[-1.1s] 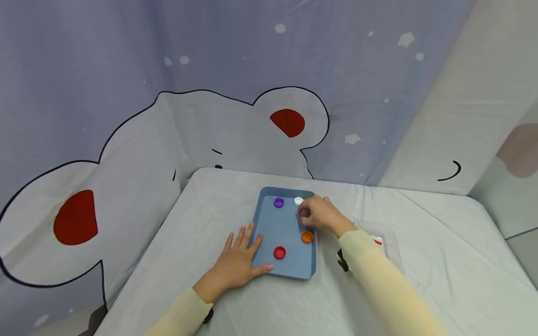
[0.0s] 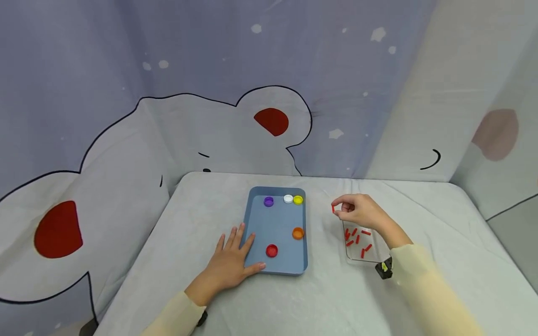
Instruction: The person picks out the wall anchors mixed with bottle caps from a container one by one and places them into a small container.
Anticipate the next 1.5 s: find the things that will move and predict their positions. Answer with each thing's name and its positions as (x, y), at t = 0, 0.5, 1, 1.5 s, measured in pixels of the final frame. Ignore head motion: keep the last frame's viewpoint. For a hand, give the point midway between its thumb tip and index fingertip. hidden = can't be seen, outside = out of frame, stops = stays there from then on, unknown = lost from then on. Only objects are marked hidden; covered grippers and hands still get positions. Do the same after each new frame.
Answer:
small red wall anchor: (333, 209) (358, 217) (373, 224) (377, 226)
right hand: (331, 210) (356, 218) (371, 225) (374, 228)

